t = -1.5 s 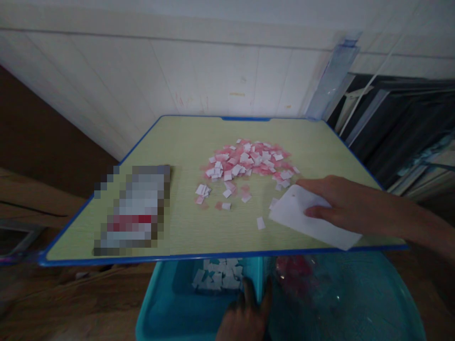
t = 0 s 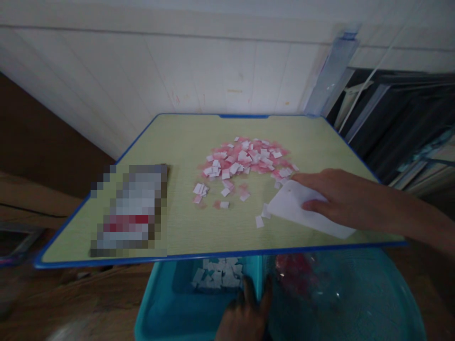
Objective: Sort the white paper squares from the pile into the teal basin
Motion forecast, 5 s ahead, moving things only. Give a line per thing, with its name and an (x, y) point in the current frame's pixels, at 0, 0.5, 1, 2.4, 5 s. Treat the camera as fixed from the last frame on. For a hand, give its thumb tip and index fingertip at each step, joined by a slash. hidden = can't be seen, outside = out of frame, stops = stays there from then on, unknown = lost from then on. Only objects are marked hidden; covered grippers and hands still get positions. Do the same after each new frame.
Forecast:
white plastic scraper card: (309, 208) (318, 208) (302, 202) (300, 226) (283, 204)
white paper square: (266, 211) (270, 214) (265, 208) (247, 222) hidden
right hand: (303, 199)/(287, 187) (314, 204)/(295, 185) (304, 190)/(289, 183) (286, 212)/(283, 206) (295, 195)/(287, 205)

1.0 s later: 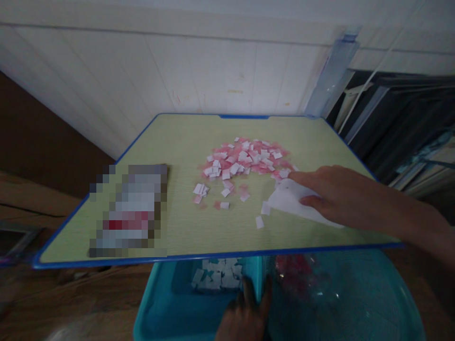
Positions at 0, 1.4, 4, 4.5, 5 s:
white plastic scraper card: (303, 203) (300, 227) (283, 205) (272, 196) (284, 205)
white paper square: (266, 208) (247, 222) hidden hidden hidden
white paper square: (245, 197) (245, 197) (245, 197) (257, 206) (265, 209)
right hand: (305, 191)/(290, 183) (286, 213)/(283, 207) (295, 196)/(287, 205) (286, 187)/(281, 196) (306, 199)/(297, 208)

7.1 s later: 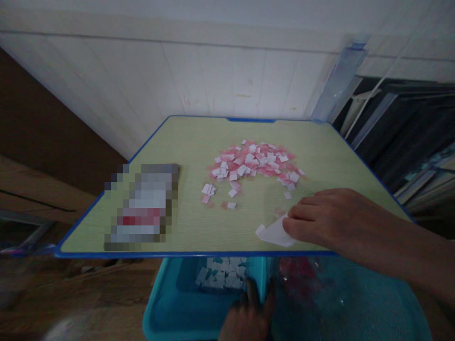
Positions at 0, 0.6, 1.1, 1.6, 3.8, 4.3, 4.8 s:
white plastic scraper card: (279, 233) (292, 223) (245, 243) (297, 193) (308, 191) (316, 219) (298, 225)
white paper square: hidden hidden hidden hidden (289, 205) (289, 219) (278, 229)
left hand: (250, 308)/(273, 282) (255, 306)/(273, 282) (260, 308)/(275, 283) (253, 303)/(273, 278) unknown
right hand: (302, 227)/(298, 236) (311, 231)/(297, 231) (276, 251)/(262, 261) (309, 191)/(300, 195) (334, 187)/(316, 193) (343, 217)/(333, 227) unknown

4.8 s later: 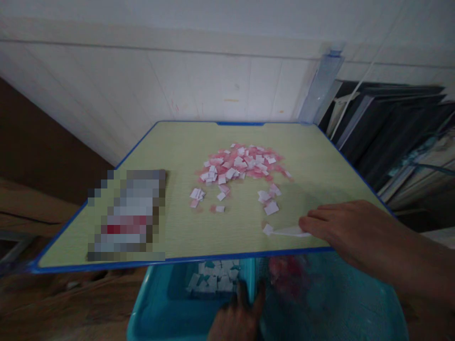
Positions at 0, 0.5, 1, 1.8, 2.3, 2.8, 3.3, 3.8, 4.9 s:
white plastic scraper card: (284, 224) (264, 232) (279, 221) (247, 236) (287, 231) (294, 211) (300, 196) (317, 206) (283, 215)
white paper square: (265, 230) (251, 243) (251, 243) hidden hidden hidden hidden hidden hidden
pink translucent square: hidden (252, 232) (276, 228) (283, 231) (287, 234) hidden hidden hidden hidden

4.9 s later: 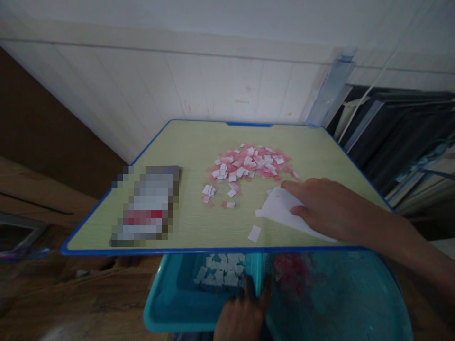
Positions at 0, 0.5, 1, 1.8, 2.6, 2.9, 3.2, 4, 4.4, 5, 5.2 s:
white plastic scraper card: (291, 213) (293, 219) (297, 221) (279, 238) (277, 244) (290, 239) (299, 234) (272, 247) (274, 239) (246, 225) (252, 233)
white paper square: (255, 233) (255, 233) (255, 233) (245, 249) hidden hidden hidden hidden hidden hidden hidden
white paper square: (259, 213) (254, 227) (254, 227) (246, 240) (243, 242) (244, 241) (244, 241) (231, 246) (230, 247) hidden hidden
right hand: (296, 207)/(286, 201) (295, 210)/(285, 203) (294, 211)/(284, 204) (285, 230)/(273, 221) (282, 238)/(269, 233) (290, 229)/(273, 219) (290, 217)/(279, 210) (272, 238)/(264, 232) (270, 231)/(262, 223) (267, 221)/(262, 231) (266, 229)/(266, 239)

